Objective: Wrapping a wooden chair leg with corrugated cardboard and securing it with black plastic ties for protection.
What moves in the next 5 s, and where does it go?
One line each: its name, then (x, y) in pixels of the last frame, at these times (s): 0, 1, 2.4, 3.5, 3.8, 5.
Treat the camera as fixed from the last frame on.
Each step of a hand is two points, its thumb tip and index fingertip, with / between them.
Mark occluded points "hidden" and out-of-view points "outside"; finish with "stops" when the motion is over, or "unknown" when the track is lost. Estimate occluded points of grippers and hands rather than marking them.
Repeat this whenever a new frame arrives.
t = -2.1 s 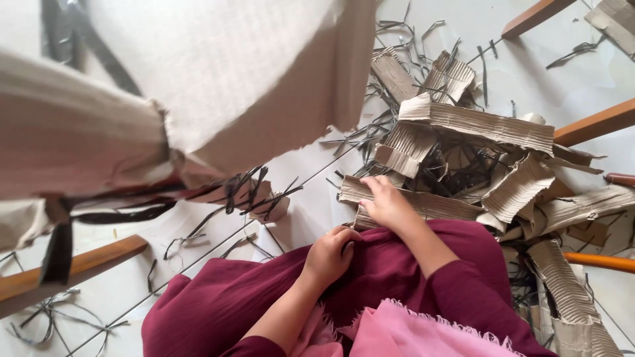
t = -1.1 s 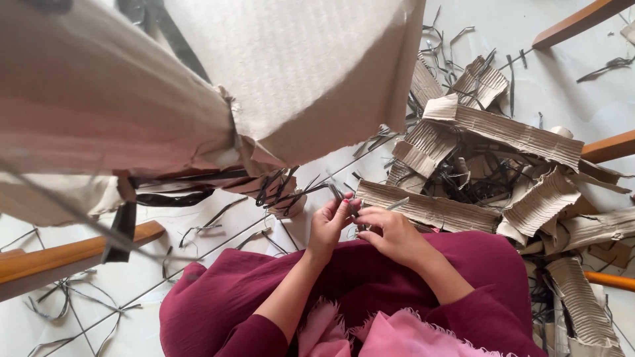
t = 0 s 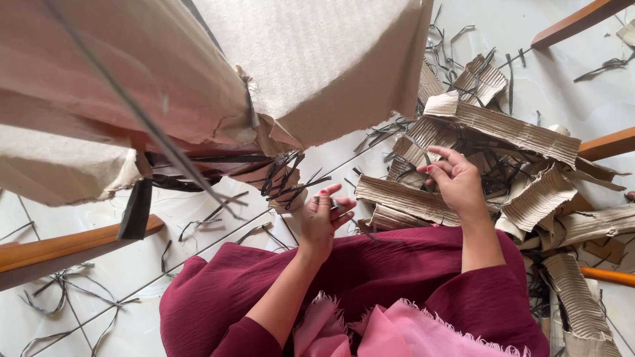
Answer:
black plastic tie: (425, 159) (346, 201) (311, 192) (299, 220) stops
left hand: (322, 192)/(338, 186) (285, 204)/(283, 201) (285, 196)/(282, 210) (299, 223)/(302, 223) (301, 222)/(305, 222) (302, 233)/(303, 228)
right hand: (430, 167)/(429, 147) (343, 193)/(339, 178) (314, 188)/(315, 189) (295, 230)/(291, 230) (307, 218)/(301, 219) (308, 209)/(312, 203)

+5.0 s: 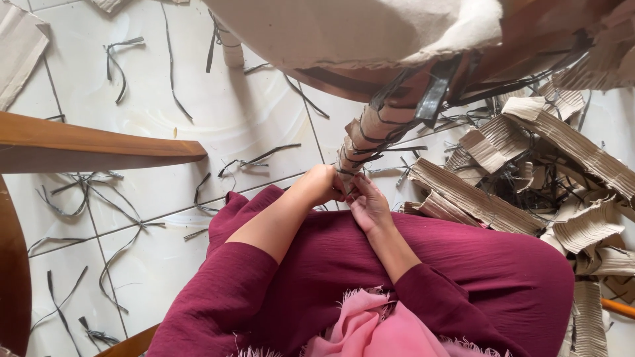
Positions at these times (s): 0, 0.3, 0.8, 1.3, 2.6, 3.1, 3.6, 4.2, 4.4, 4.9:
black plastic tie: (348, 185) (348, 185) (348, 183) (353, 182) (348, 172) (353, 170) (356, 175) (359, 173) (361, 172) (356, 170)
left hand: (345, 200)/(346, 195) (344, 203)/(346, 198) (342, 193)/(341, 191) (342, 186)/(339, 193) (335, 197)/(337, 201) (355, 194)/(355, 200) (342, 174)/(341, 184) (344, 170)/(345, 183) (342, 170)/(346, 184) (346, 172)/(347, 177)
right hand: (354, 177)/(359, 173) (358, 179)/(365, 173) (358, 178)/(365, 173) (374, 173)/(371, 175) (356, 171)/(356, 168) (355, 173)/(353, 171) (354, 172)/(359, 182) (363, 179)/(362, 177) (362, 182)/(363, 179) (361, 173)/(363, 169)

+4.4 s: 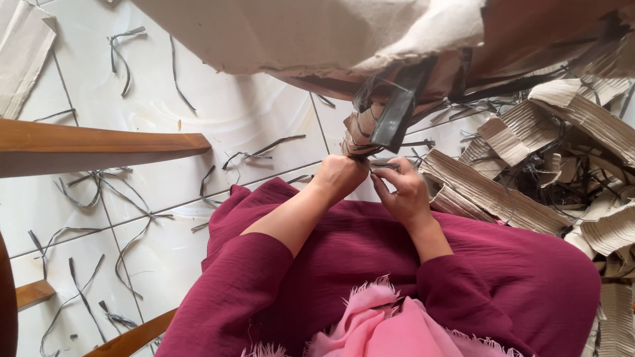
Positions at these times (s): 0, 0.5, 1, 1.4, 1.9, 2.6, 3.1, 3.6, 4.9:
black plastic tie: (370, 166) (364, 164) (359, 163) (355, 161) (354, 163) (355, 170) (357, 165) (368, 157) (368, 157)
left hand: (351, 162)/(356, 177) (355, 165)/(356, 170) (363, 167)/(364, 179) (360, 166)/(359, 170) (359, 172)/(348, 165) (354, 172)/(337, 163) (344, 164)/(322, 158) (436, 239)/(433, 228) (419, 223)/(421, 213)
right hand: (371, 175)/(372, 172) (370, 166)/(372, 162) (369, 164)/(365, 165) (367, 166)/(361, 168) (363, 167)/(360, 166) (360, 177)/(359, 168) (382, 165)/(385, 146) (501, 207)/(500, 191) (478, 172)/(475, 162)

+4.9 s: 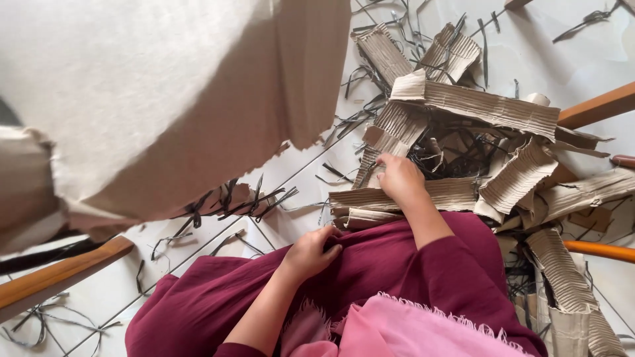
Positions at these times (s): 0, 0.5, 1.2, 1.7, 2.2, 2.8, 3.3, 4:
wooden chair wrapped in cardboard: (159, 114) (159, 114) (159, 114) (147, 88) (173, 72) (167, 73) (203, 71) (188, 113)
black plastic tie: (372, 167) (369, 154) (286, 244) (253, 258) (254, 238) (265, 266) (290, 246) (349, 206)
left hand: (340, 247)/(341, 236) (338, 238)/(342, 228) (250, 209)/(187, 217) (234, 213)/(202, 203) (195, 227)/(169, 225) (138, 221)/(114, 207) (119, 204)/(108, 190) (334, 199)/(313, 200)
right hand: (381, 177)/(377, 168) (358, 159)/(363, 155) (280, 151)/(287, 169) (235, 175)/(285, 215) (201, 234)/(234, 231) (278, 281)/(270, 273) (301, 254)/(293, 243) (340, 167)/(346, 147)

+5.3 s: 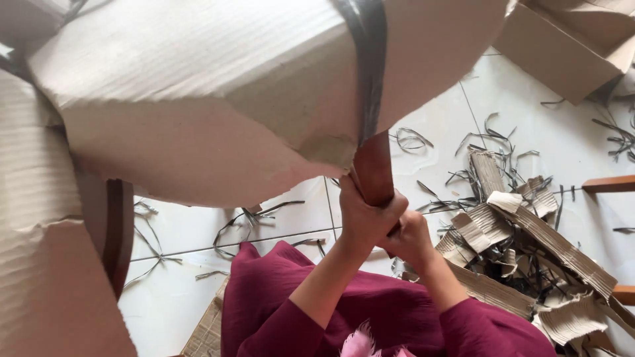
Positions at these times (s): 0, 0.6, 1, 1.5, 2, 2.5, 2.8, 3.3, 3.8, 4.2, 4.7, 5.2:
wooden chair wrapped in cardboard: (268, 94) (317, 113) (321, 89) (352, 96) (363, 94) (356, 109) (356, 112) (350, 101) (382, 104) (407, 116) (392, 120) (386, 141)
black plastic tie: (395, 260) (379, 275) (370, 263) (341, 256) (372, 247) (377, 246) (380, 225) (395, 215) (412, 204) (429, 218) (424, 222) (424, 280)
left hand: (393, 198)/(365, 188) (413, 222)/(396, 233) (393, 214)/(368, 184) (375, 214)/(367, 201) (365, 206)/(348, 204) (364, 210)/(359, 206) (383, 218)/(361, 216) (381, 217)/(358, 216) (371, 218)/(360, 211) (375, 222)/(371, 212) (401, 236)/(393, 212) (388, 321)/(394, 291)
right hand: (366, 234)/(389, 226) (356, 258)/(374, 245) (346, 246)/(361, 231) (325, 242)/(336, 225) (321, 234)/(331, 217) (331, 234)/(338, 216) (404, 217)/(389, 191) (448, 152)/(442, 129) (469, 176)/(465, 166) (524, 177)/(493, 162) (463, 222)/(457, 221) (443, 253)/(443, 242)

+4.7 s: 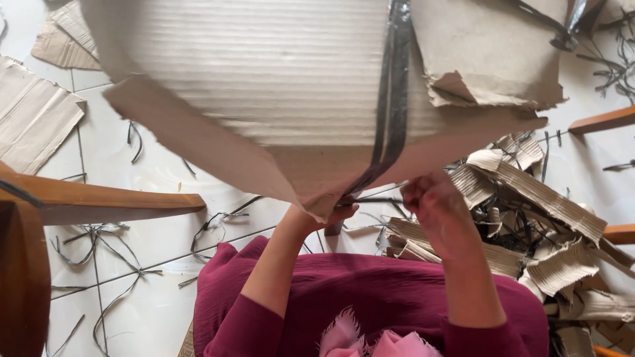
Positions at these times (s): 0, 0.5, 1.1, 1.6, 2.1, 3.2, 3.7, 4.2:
wooden chair wrapped in cardboard: (327, 99) (328, 126) stops
black plastic tie: (387, 202) (408, 254) (382, 244) (385, 225) (413, 260) (408, 267) (393, 204) (389, 201)
corrugated cardboard strip: (417, 251) (417, 251) (411, 250) (409, 236) (373, 228) (337, 214) (340, 217) (327, 223)
left hand: (371, 218)/(361, 194) (379, 299)/(382, 268) (373, 300)/(361, 278) (358, 272)/(341, 247) (352, 236)/(356, 223) (325, 243)/(300, 236) (330, 223)/(316, 206) (343, 213)/(332, 199)
right hand: (427, 196)/(422, 196) (425, 224)/(424, 213) (387, 233)/(389, 233) (381, 238)/(377, 235) (398, 212)/(399, 207) (427, 281)/(427, 265) (402, 216)/(405, 210) (381, 190)/(380, 192)

